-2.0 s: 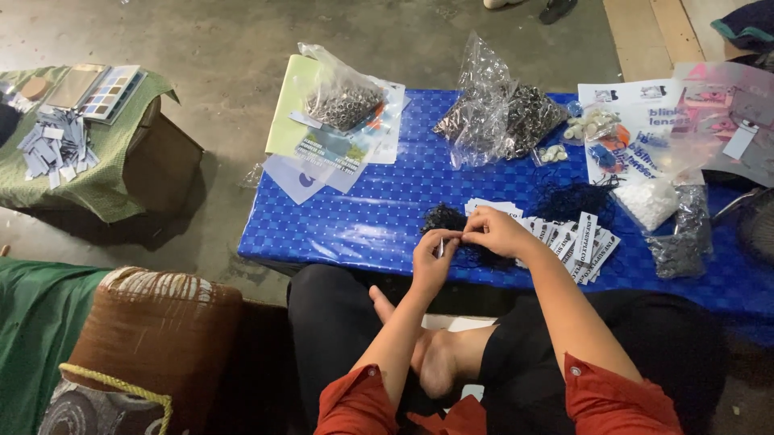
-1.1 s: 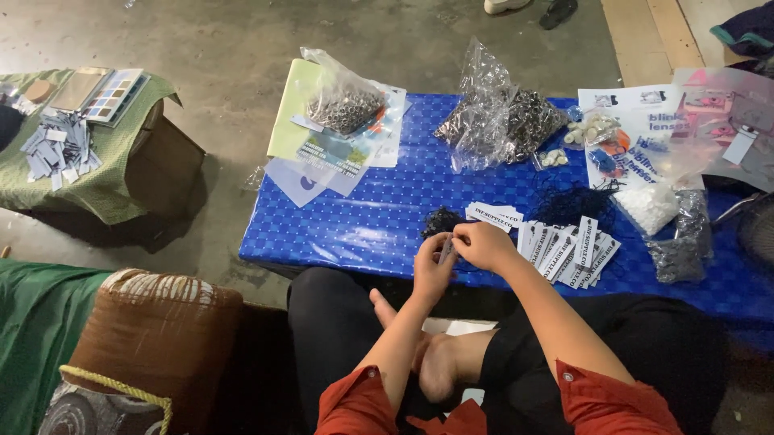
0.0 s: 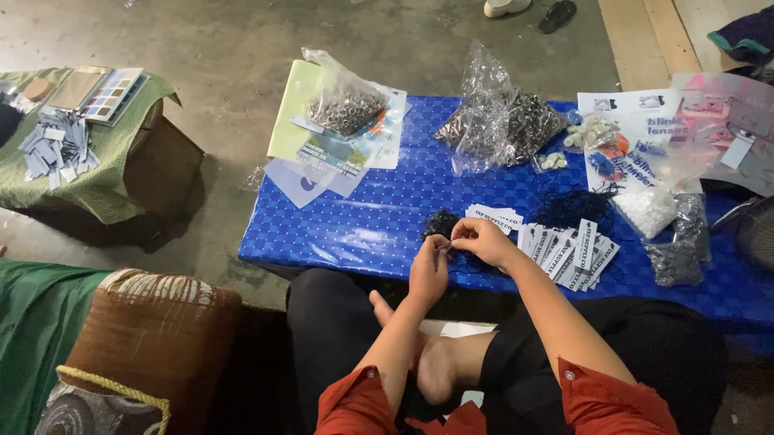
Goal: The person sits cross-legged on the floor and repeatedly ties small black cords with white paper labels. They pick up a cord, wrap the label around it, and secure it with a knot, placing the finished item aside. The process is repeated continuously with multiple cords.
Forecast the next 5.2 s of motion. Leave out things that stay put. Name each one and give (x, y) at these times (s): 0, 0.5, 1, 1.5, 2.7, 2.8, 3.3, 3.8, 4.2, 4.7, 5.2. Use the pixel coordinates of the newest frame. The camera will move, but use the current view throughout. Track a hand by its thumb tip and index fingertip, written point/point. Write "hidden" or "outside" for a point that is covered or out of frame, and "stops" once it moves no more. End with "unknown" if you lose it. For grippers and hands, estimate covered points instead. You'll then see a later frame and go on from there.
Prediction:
white printed paper label: (439, 251) (439, 251) (439, 252) (460, 251) (538, 263) (541, 267) (557, 258) (559, 254) stops
thin black cord: (450, 244) (451, 242) (471, 224) (502, 221) (589, 205) (588, 204) (579, 217) (582, 214) hidden hidden hidden
white printed label with cord: (585, 244) (585, 244) (585, 244) (585, 244) (585, 244) (585, 244) (582, 243) (577, 250) (570, 251) stops
left hand: (442, 251)/(447, 244) (449, 247)/(449, 248) (448, 248)/(448, 248) (452, 259)/(462, 253) (533, 287)/(548, 268) (532, 291)/(548, 276) (532, 299)/(549, 287) (537, 297)/(554, 284) (539, 296)/(558, 282) (544, 297)/(564, 283) (540, 293)/(560, 279)
right hand: (452, 244)/(449, 239) (453, 243)/(451, 239) (490, 212)/(489, 204) (539, 176)/(543, 175) (616, 173)/(618, 171) (607, 173)/(611, 167) (595, 222)/(582, 215) (605, 228)/(587, 225) (617, 227)/(598, 218) (610, 236)/(590, 219) (599, 237)/(605, 223)

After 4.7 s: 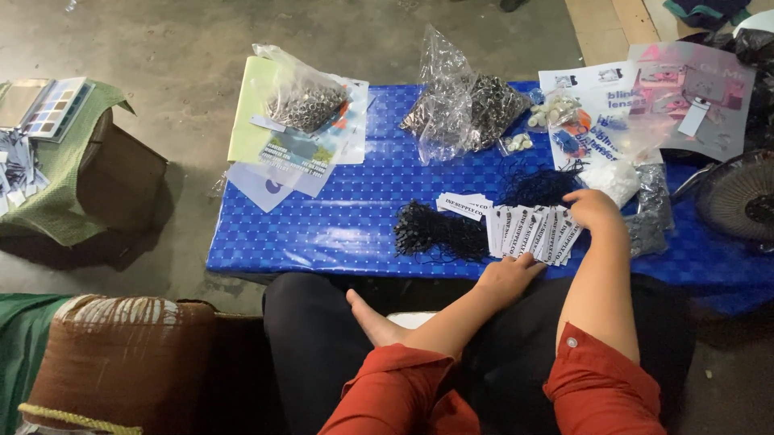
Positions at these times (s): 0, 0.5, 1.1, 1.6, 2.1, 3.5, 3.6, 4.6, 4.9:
white printed paper label: hidden hidden (466, 206) (458, 202) (378, 233) (402, 239) (401, 242) (388, 237) (390, 233)
thin black cord: hidden hidden hidden hidden hidden (437, 214) (439, 214) (425, 211) (412, 229)
left hand: (521, 283)/(540, 266) (518, 279)/(536, 262) (507, 286)/(513, 285) (431, 253)/(444, 247) (366, 235)/(375, 221) (414, 240)/(413, 236) (411, 241)/(412, 237) (396, 232)/(398, 228) (400, 230)/(399, 228)
right hand: (582, 215)/(561, 200) (571, 216)/(576, 201) (509, 188)/(508, 187) (465, 211)/(472, 200) (425, 237)/(421, 231) (446, 216)/(448, 216) (448, 215)/(447, 214) (438, 225)/(428, 208) (422, 231)/(417, 227)

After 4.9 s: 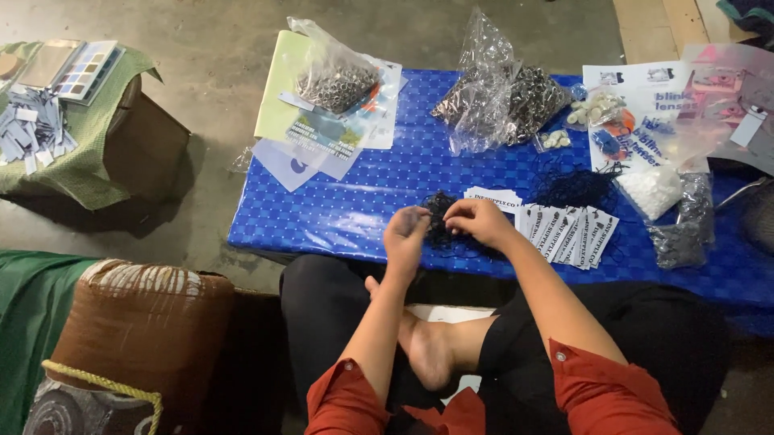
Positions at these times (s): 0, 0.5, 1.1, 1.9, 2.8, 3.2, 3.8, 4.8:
white printed paper label: (417, 222) (411, 229) (428, 227) (431, 227) (435, 231) (434, 233) (432, 228) (494, 236)
thin black cord: (439, 220) (456, 204) (454, 206) (442, 215) (442, 216) (442, 222) (456, 211) (546, 200)
left hand: (427, 219)/(426, 217) (421, 237)/(422, 228) (431, 229)/(433, 222) (435, 230)/(437, 225) (442, 233)/(442, 226) (440, 235)/(442, 233) (432, 232)/(434, 232) (477, 251)/(482, 247)
right hand: (448, 223)/(443, 218) (488, 179)/(489, 179) (483, 181)/(485, 171) (445, 216)/(443, 213) (446, 218)/(443, 216) (445, 224)/(441, 223) (462, 207)/(459, 202) (593, 158)/(594, 155)

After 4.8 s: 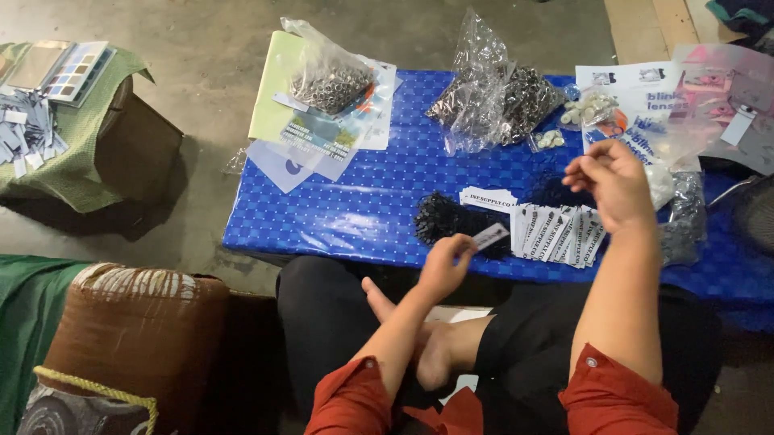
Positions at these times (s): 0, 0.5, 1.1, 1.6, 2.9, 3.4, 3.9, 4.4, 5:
white printed paper label: (486, 238) (551, 238) (556, 232) (557, 233) (557, 233) (557, 233) (557, 233) hidden hidden
thin black cord: (537, 203) (588, 190) (587, 182) (570, 190) hidden hidden hidden hidden hidden
white printed paper label: (487, 199) (487, 199) (487, 199) (487, 199) (430, 220) (406, 227) (405, 230) (432, 234) (440, 238)
left hand: (470, 253)/(474, 249) (545, 264)/(552, 255) (545, 272)/(558, 249) (536, 272)/(545, 254) (429, 226)/(419, 227) (400, 224)/(407, 217) (417, 223)/(408, 223) (449, 229)/(451, 225) (458, 232)/(461, 232)
right hand: (582, 162)/(583, 158) (628, 159)/(631, 157) (619, 152)/(622, 153) (577, 181)/(570, 175) (433, 226)/(435, 213) (451, 219)/(452, 219) (454, 216)/(455, 215) (461, 196)/(462, 197) (470, 192)/(470, 190)

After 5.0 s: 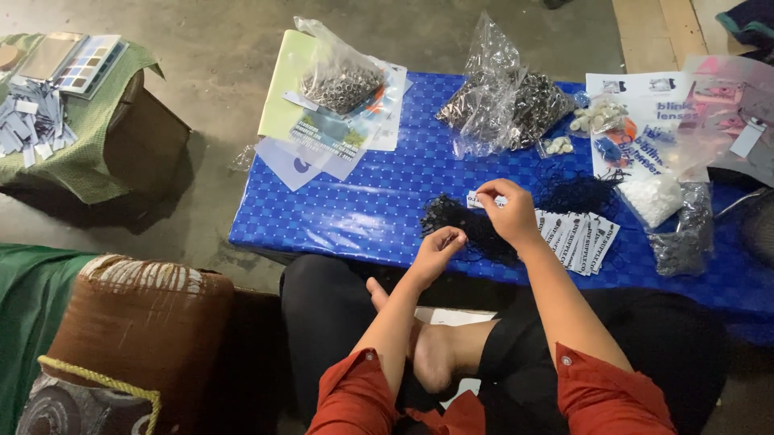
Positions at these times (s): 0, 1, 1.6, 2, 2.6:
thin black cord: (473, 210) (530, 204) (484, 229) (458, 243) (466, 238)
right hand: (477, 196)/(477, 194) (535, 199)/(534, 197) (499, 240)/(488, 225) (465, 249)/(460, 243) (468, 240)/(469, 244)

